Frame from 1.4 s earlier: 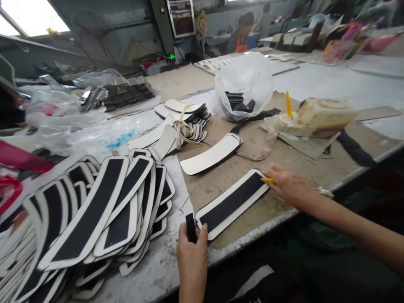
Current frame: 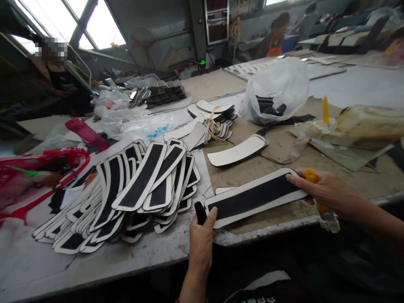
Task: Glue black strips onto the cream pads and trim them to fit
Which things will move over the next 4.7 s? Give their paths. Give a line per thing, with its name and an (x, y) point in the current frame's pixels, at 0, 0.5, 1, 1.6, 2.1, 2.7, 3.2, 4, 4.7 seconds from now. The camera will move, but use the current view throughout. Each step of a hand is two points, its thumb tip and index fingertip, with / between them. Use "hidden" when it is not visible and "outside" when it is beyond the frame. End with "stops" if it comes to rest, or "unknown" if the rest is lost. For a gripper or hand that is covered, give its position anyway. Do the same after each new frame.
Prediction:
yellow-handled glue brush: (322, 203) (318, 205) (317, 205) (318, 214) (304, 205) (303, 206) (303, 201) (308, 206) (288, 188)
cream pad: (255, 198) (252, 202) (241, 205) (247, 208) (241, 202) (235, 205) (238, 205) (240, 203) (174, 170)
black strip: (254, 198) (250, 202) (239, 205) (246, 207) (240, 202) (234, 205) (236, 204) (239, 203) (174, 169)
bunch of black strips: (200, 213) (193, 217) (189, 219) (192, 222) (185, 220) (184, 220) (187, 219) (188, 218) (162, 227)
left hand: (217, 207)/(213, 208) (211, 209)/(211, 211) (208, 211)/(204, 208) (208, 213)/(207, 207) (202, 210)/(201, 214) (203, 214)/(201, 227) (207, 213)/(205, 225) (206, 211)/(203, 223) (142, 198)/(144, 203)
right hand: (287, 178)/(300, 188) (286, 177)/(292, 185) (281, 184)/(289, 189) (291, 185)/(296, 192) (279, 180)/(285, 186) (266, 193)/(274, 192) (270, 193)/(277, 190) (274, 186)/(282, 191) (273, 155)/(269, 169)

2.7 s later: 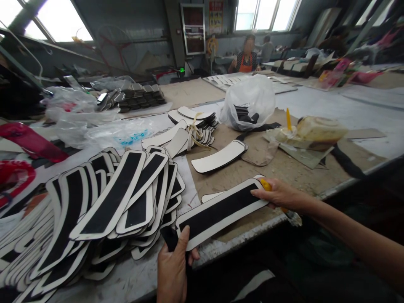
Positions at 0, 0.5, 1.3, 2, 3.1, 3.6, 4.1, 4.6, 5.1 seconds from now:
yellow-handled glue brush: (282, 205) (282, 199) (286, 204) (269, 189) (313, 114) (305, 120) (314, 144) (241, 196) (264, 181)
cream pad: (222, 212) (224, 211) (226, 209) (155, 181) hidden hidden (128, 179) stops
cream pad: (211, 197) (211, 197) (211, 197) (211, 197) hidden hidden (238, 191) (236, 191) (232, 196)
black strip: (221, 212) (223, 211) (225, 209) (155, 179) hidden hidden (130, 179) stops
bunch of black strips: (169, 238) (173, 236) (174, 235) (143, 252) hidden hidden (205, 218) (203, 220) (205, 221)
left hand: (191, 227)/(188, 242) (195, 225)/(193, 239) (194, 224)/(191, 237) (115, 220)/(119, 226) unknown
right hand: (251, 196)/(256, 194) (254, 196)/(259, 192) (257, 189)/(263, 192) (254, 159)/(251, 173) (313, 105)/(312, 111) (294, 123)/(295, 124) (322, 135)/(318, 142) (249, 183)/(247, 189) (265, 177)/(265, 178)

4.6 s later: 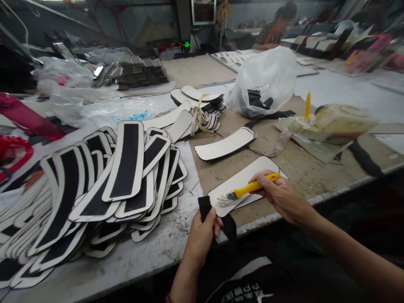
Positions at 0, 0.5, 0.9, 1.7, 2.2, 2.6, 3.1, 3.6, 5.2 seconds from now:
yellow-handled glue brush: (249, 189) (276, 173) (282, 168) (256, 195) (278, 182) (248, 196) (289, 172) (345, 181) hidden
cream pad: (243, 183) (238, 188) (238, 188) (237, 187) (239, 187) (243, 185) (242, 188) (244, 192) (244, 192)
bunch of black strips: (205, 209) (207, 210) (208, 210) (207, 210) (205, 210) (205, 210) (204, 208) (191, 211) (197, 208)
left hand: (217, 207)/(221, 222) (218, 208)/(220, 221) (218, 207)/(220, 221) (216, 208)/(220, 225) (216, 207)/(220, 224) (214, 207)/(221, 224) (216, 208)/(219, 224) (206, 209)/(205, 215) (209, 206)/(206, 208)
right hand: (260, 175)/(256, 181) (278, 169)/(277, 171) (282, 170)/(278, 169) (259, 205)/(251, 202) (283, 181)/(278, 182) (260, 188)/(255, 191) (294, 175)/(289, 174) (327, 180)/(311, 182) unknown

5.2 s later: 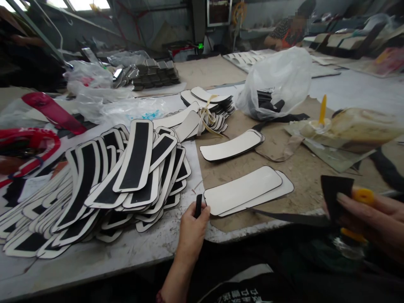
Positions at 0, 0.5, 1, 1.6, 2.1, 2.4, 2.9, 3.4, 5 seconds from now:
yellow-handled glue brush: hidden (228, 191) (220, 191) (229, 195) (290, 189) (286, 189) (283, 190) (284, 189) hidden
cream pad: (243, 190) (243, 190) (243, 190) (246, 197) (247, 198) (247, 197) (248, 195) (250, 197) (260, 214)
black strip: (303, 219) (239, 209) (236, 208) (240, 210) (244, 200) (242, 199) (242, 199) (244, 200) (254, 208)
bunch of black strips: (198, 206) (195, 200) (195, 199) (199, 198) (199, 198) (199, 199) (200, 199) (201, 200) (187, 215)
left hand: (210, 205)/(207, 207) (206, 201)/(204, 204) (206, 199)/(203, 204) (210, 199)/(209, 200) (211, 198)/(207, 201) (212, 199)/(206, 202) (214, 198)/(208, 203) (215, 199)/(208, 205) (202, 214)/(196, 220)

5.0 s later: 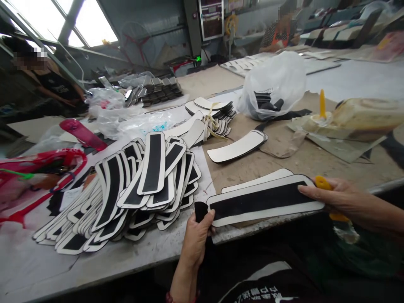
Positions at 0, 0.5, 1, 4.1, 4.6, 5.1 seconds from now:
yellow-handled glue brush: hidden (327, 219) (322, 202) (355, 97) (335, 104) (348, 136)
cream pad: (264, 200) (265, 207) (246, 207) hidden hidden (168, 169)
black strip: (261, 200) (264, 206) (242, 207) hidden hidden (169, 169)
bunch of black strips: (201, 211) (196, 218) (193, 212) hidden hidden (222, 197)

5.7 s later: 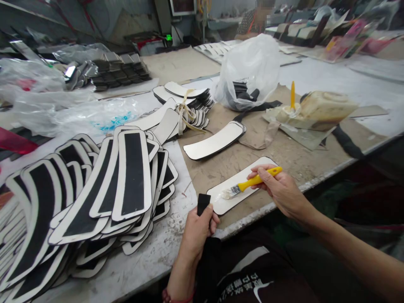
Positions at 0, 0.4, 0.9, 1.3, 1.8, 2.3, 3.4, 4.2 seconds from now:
yellow-handled glue brush: (249, 183) (284, 168) (292, 172) (280, 179) (242, 197) (287, 171) (317, 188) (283, 227)
bunch of black strips: (203, 205) (203, 206) (203, 206) (203, 206) (200, 207) (202, 207) (198, 218) (245, 225)
left hand: (215, 202)/(218, 220) (215, 204)/(217, 221) (216, 205)/(218, 222) (214, 204)/(218, 222) (210, 202)/(218, 222) (213, 204)/(217, 221) (207, 214)/(214, 218) (257, 224)/(264, 232)
right hand: (259, 169)/(253, 172) (289, 161)/(284, 160) (285, 175)/(277, 168) (275, 187)/(266, 179) (252, 189)/(243, 187) (293, 170)/(286, 166) (300, 186)/(285, 187) (254, 209)/(257, 220)

